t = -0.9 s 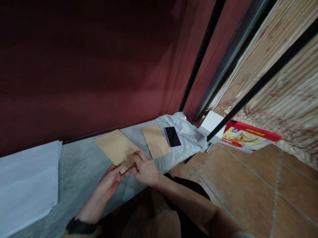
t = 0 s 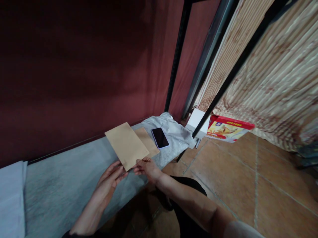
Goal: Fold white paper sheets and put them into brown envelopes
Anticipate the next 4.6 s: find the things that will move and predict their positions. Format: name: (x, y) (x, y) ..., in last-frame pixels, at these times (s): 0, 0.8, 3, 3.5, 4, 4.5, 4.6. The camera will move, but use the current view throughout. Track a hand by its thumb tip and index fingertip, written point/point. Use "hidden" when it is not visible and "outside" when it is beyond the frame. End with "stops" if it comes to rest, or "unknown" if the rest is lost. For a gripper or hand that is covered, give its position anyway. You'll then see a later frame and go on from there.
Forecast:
white paper sheet: (11, 200) (11, 200) (11, 200) (11, 200) outside outside outside
left hand: (125, 168)/(123, 162) (122, 170)/(123, 167) (147, 173)/(145, 163) (129, 172)/(126, 161) (25, 214)/outside (24, 217)/(27, 221) (44, 208)/(46, 210)

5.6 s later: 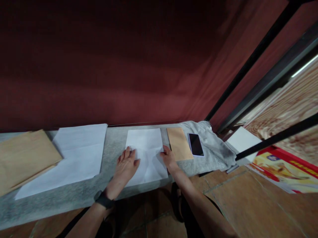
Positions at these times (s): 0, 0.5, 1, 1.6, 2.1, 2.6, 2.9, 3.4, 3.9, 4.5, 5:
left hand: (136, 159)/(134, 151) (148, 163)/(150, 153) (132, 157)/(127, 148) (125, 159)/(127, 150) (142, 149)/(143, 141) (135, 144)/(130, 137) (137, 144)/(134, 137) (142, 150)/(142, 142) (139, 149)/(137, 141) (139, 164)/(138, 152) (150, 185)/(152, 167)
right hand: (160, 152)/(158, 145) (146, 160)/(144, 151) (150, 163)/(153, 151) (152, 158)/(154, 150) (143, 146)/(143, 139) (149, 143)/(153, 136) (152, 144)/(155, 137) (140, 139)/(141, 134) (152, 147)/(155, 139) (151, 164)/(153, 152) (153, 165)/(153, 154)

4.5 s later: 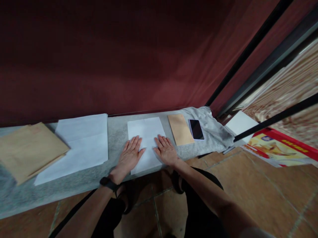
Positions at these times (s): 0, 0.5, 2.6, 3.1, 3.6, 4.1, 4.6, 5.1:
white paper sheet: (148, 143) (148, 142) (145, 135) stops
left hand: (144, 150)/(141, 139) (155, 167)/(156, 152) unknown
right hand: (155, 149)/(155, 139) (156, 150)/(155, 140) (163, 136)/(163, 138) (164, 137)/(163, 132) (150, 135)/(149, 131) (145, 135)/(145, 130) (149, 135)/(150, 128) (151, 135)/(153, 127)

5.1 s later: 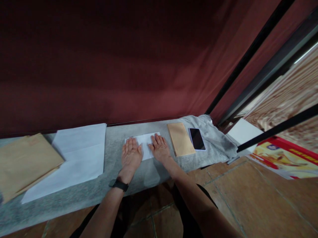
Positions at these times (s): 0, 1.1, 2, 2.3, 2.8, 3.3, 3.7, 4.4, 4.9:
left hand: (140, 147)/(135, 140) (147, 148)/(146, 139) unknown
right hand: (150, 145)/(153, 137) (148, 146)/(149, 138) (155, 146)/(158, 138) (153, 144)/(154, 137) (147, 148)/(147, 141) (146, 150)/(146, 141) (147, 150)/(146, 141) (152, 147)/(151, 139) (153, 147)/(154, 139)

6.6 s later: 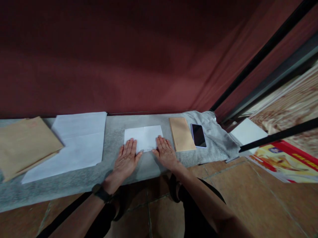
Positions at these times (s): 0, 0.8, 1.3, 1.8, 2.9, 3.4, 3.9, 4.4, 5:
white paper sheet: (144, 139) (144, 140) (144, 140) (144, 140) (144, 139) (144, 140) (144, 140) (144, 141) (152, 125)
left hand: (141, 153)/(135, 142) (143, 144)/(143, 135) (135, 139)/(130, 132) (145, 139)/(147, 131) (132, 138)/(127, 131) (143, 148)/(143, 138) (133, 142)/(126, 135) unknown
right hand: (153, 151)/(157, 139) (144, 143)/(146, 134) (152, 138)/(157, 130) (144, 134)/(145, 129) (154, 136)/(162, 129) (146, 147)/(150, 136) (152, 145)/(157, 135) (138, 156)/(146, 139) (162, 129)/(153, 124)

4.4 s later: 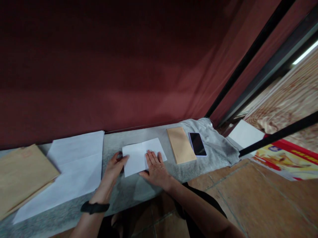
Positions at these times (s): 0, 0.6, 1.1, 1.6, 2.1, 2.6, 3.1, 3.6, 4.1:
white paper sheet: (144, 157) (150, 140) (144, 156) (144, 160) stops
right hand: (139, 174)/(146, 155) (160, 143)/(151, 139) (163, 149)/(163, 144) (153, 158)/(154, 147) (148, 167)/(146, 155) (153, 161)/(157, 149) (154, 163)/(158, 151) (152, 178)/(155, 161) (157, 173)/(161, 159)

